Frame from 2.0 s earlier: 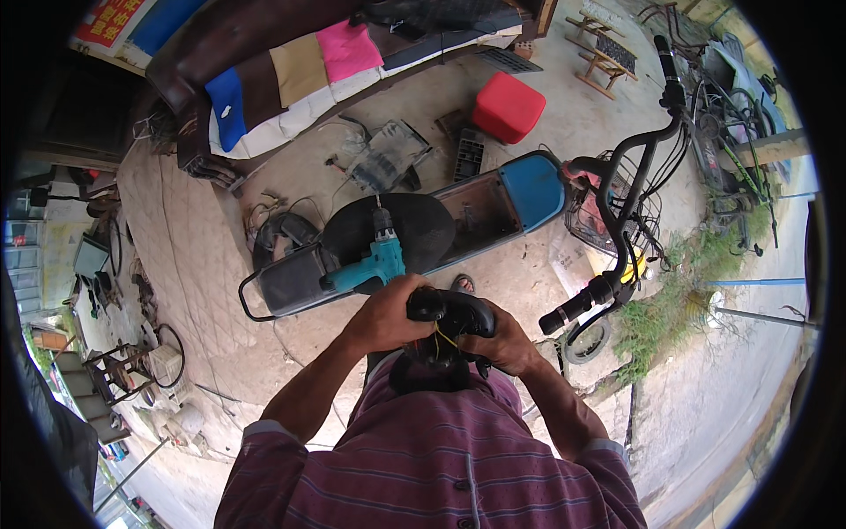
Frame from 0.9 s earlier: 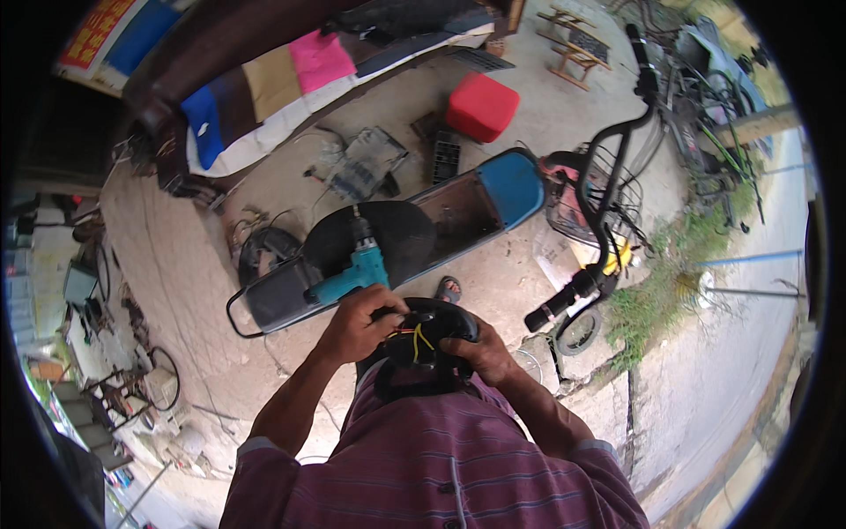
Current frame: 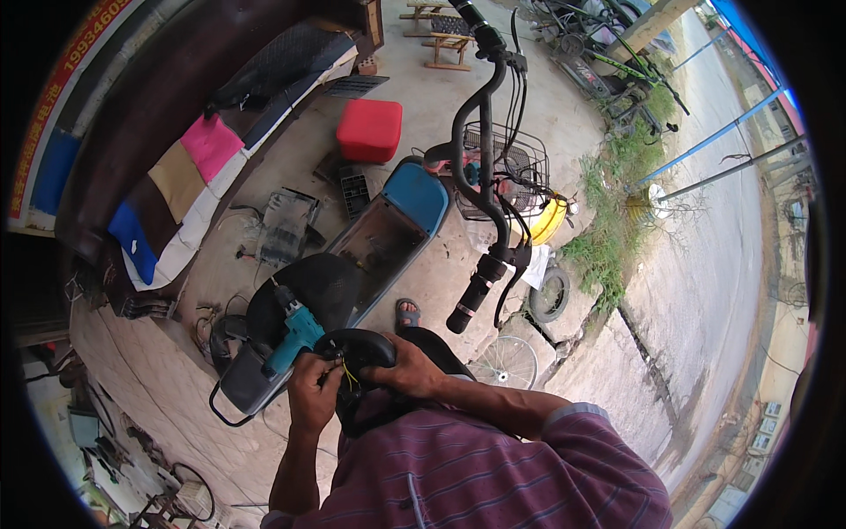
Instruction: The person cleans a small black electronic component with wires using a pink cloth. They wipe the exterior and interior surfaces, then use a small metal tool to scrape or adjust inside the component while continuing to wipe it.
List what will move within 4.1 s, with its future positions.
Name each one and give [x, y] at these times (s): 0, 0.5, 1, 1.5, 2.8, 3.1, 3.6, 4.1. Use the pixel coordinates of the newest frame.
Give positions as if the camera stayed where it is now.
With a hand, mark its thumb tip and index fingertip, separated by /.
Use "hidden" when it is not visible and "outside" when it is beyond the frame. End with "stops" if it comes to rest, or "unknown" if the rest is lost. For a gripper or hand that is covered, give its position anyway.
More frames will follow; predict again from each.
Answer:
black and silver headlight unit with wires: [354, 357] [356, 353] [342, 365] [302, 420] [308, 516] [319, 501] [313, 495] [300, 501]
left hand: [340, 368]/[338, 363] [341, 379]/[340, 360] [314, 400]/[306, 384] [286, 445]/[300, 444] [309, 521]/[311, 500] [318, 501]/[320, 482] [311, 494]/[320, 481] [292, 514]/[299, 498]
right hand: [367, 375]/[367, 344] [366, 368]/[367, 344] [362, 367]/[353, 354] [322, 421]/[305, 413] [306, 518]/[283, 523] [323, 512]/[308, 519] [321, 508]/[311, 509] [287, 515]/[259, 509]

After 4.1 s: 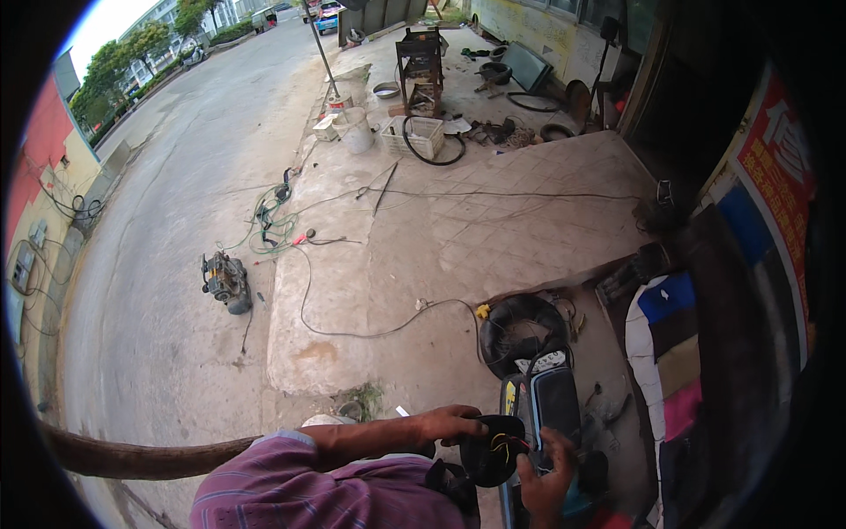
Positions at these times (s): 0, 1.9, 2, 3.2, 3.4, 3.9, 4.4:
black and silver headlight unit with wires: [493, 448] outside outside [538, 483] [541, 485] [521, 503] [518, 494]
left hand: [486, 428]/[484, 432] [373, 435]/[369, 438] [373, 432]/[368, 436] [364, 446]/[356, 447] [365, 445]/[355, 448] [374, 439]/[368, 443] [419, 436]/[421, 433]
right hand: [516, 461]/[542, 434] outside outside [579, 498]/[564, 464] [581, 503]/[566, 467] [558, 504]/[546, 479] [553, 463]/[528, 447]

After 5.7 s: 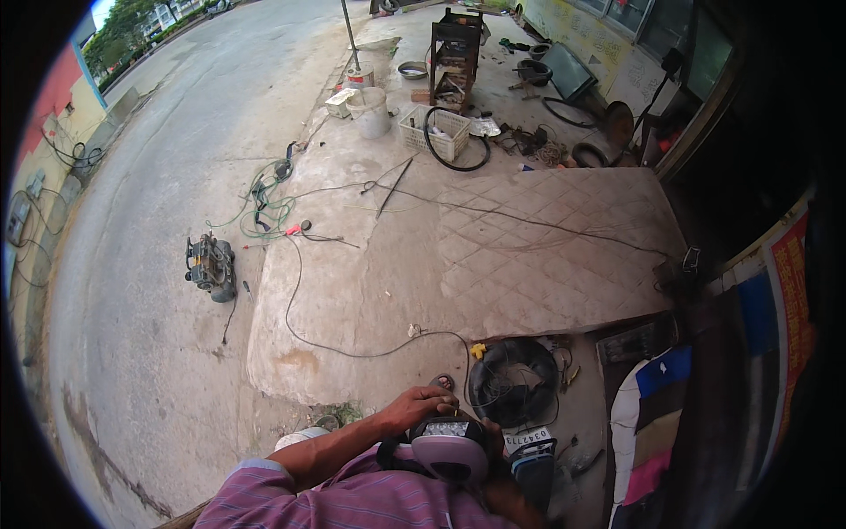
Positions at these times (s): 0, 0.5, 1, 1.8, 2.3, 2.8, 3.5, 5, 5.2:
black and silver headlight unit with wires: [451, 447] [434, 344] [428, 227] [398, 118] [423, 103] [437, 99] [400, 131] [427, 121] [433, 110]
pink cloth: hidden hidden hidden [444, 135] [444, 135] [444, 135] [444, 135] [393, 39] [390, 34]
left hand: [444, 401]/[454, 401] [403, 306]/[415, 309] [324, 249]/[329, 256] [282, 243]/[286, 249] [303, 150]/[301, 155] [373, 100]/[371, 107] [419, 142]/[419, 144] [389, 49]/[393, 54] [382, 42]/[389, 42]
right hand: [502, 413]/[468, 403] [447, 300]/[410, 317] [452, 204]/[442, 209] [415, 109]/[401, 109] [438, 102]/[427, 96] [450, 100]/[441, 95] [405, 139]/[398, 141] [433, 120]/[428, 121] [440, 109]/[433, 109]

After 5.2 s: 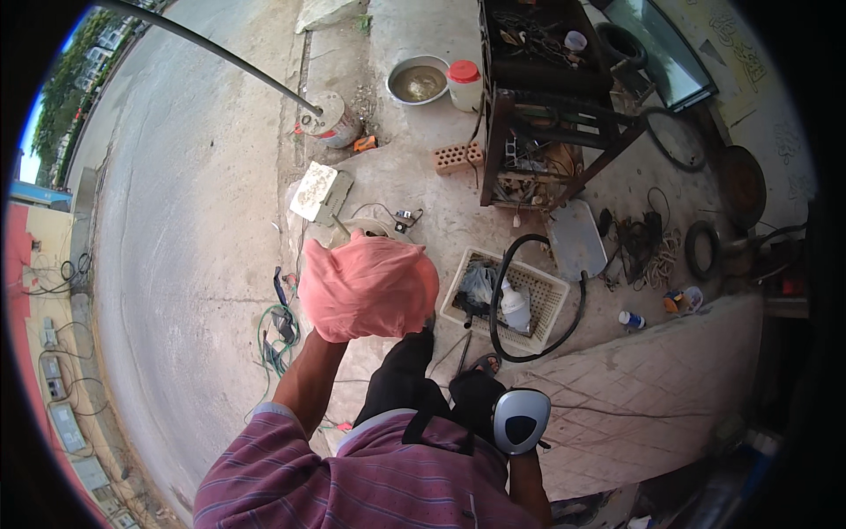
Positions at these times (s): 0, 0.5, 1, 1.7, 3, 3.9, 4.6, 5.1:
black and silver headlight unit with wires: [521, 421] [509, 385] [454, 326] [435, 211] [416, 89] [368, 97] [382, 109] [382, 120]
pink cloth: [369, 286] [269, 319] [251, 320] [312, 238] [332, 85] [408, 84] [412, 93] [412, 78]
left hand: [351, 249]/[371, 246] [322, 327]/[328, 305] [293, 323]/[290, 298] [343, 250]/[346, 258] [338, 99]/[337, 104] [409, 100]/[404, 91] [411, 104]/[407, 101] [411, 102]/[415, 91]
right hand: [532, 410]/[518, 400] [529, 369]/[504, 360] [479, 304]/[452, 298] [465, 171]/[442, 171] [437, 82]/[419, 78] [381, 97]/[368, 101] [399, 105]/[396, 117] [401, 117]/[402, 124]

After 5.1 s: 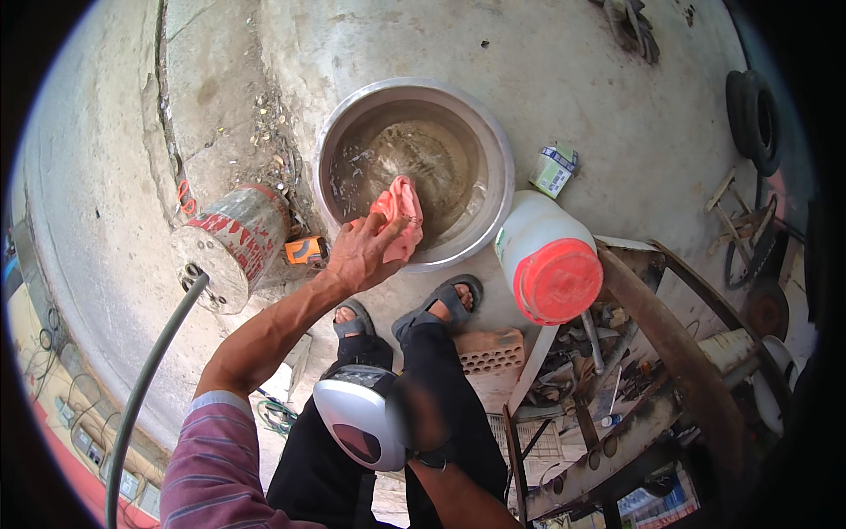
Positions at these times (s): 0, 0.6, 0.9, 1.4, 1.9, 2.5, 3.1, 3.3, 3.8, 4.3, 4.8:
black and silver headlight unit with wires: [362, 418] [372, 414] [385, 399] [449, 468] hidden hidden hidden hidden hidden hidden hidden
pink cloth: [399, 217] [409, 224] [350, 243] [75, 418] hidden hidden hidden hidden hidden hidden hidden
left hand: [397, 258]/[405, 217] [407, 233]/[403, 209] [336, 234]/[338, 206] [44, 389]/[45, 368] unknown
right hand: [398, 403]/[396, 382] [418, 388]/[397, 387] [440, 368]/[416, 374] [463, 428]/[421, 419] unknown

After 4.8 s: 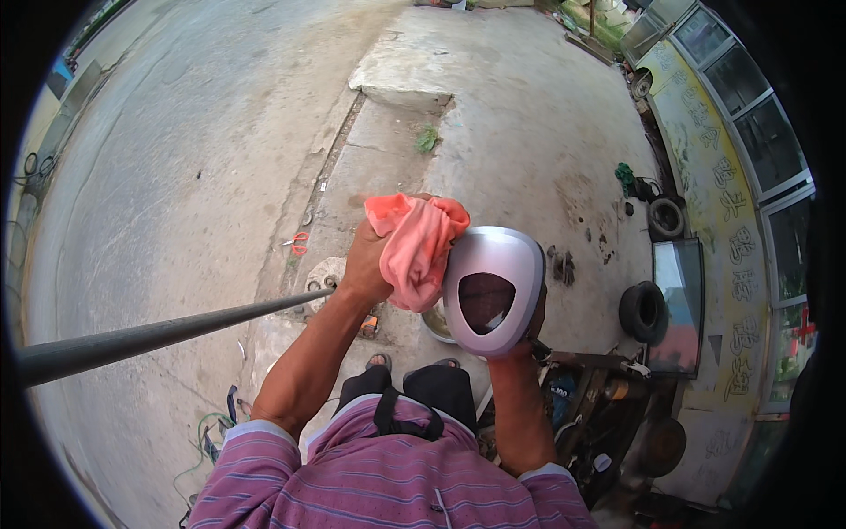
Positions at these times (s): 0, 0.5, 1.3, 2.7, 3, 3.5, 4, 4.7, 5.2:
black and silver headlight unit with wires: [493, 291] [487, 311] [498, 325] [492, 348] [496, 313] [542, 285] [495, 303] [487, 318] [503, 275]
pink cloth: [416, 245] [484, 275] [501, 284] [370, 260] [450, 287] [473, 363] [426, 314] [438, 292] [429, 325]
left hand: [444, 252]/[447, 221] [498, 272]/[503, 233] [506, 308]/[515, 276] [354, 243]/[378, 230] [449, 293]/[457, 256] [469, 391]/[479, 353] [418, 276]/[443, 272] [428, 286]/[446, 267] [411, 309]/[422, 292]
right hand: [535, 277]/[511, 256] [530, 275]/[499, 267] [529, 299]/[519, 279] [543, 321]/[513, 305] [513, 305]/[491, 281] [554, 297]/[531, 272] [553, 323]/[530, 288] [531, 327]/[510, 304] [536, 286]/[517, 263]

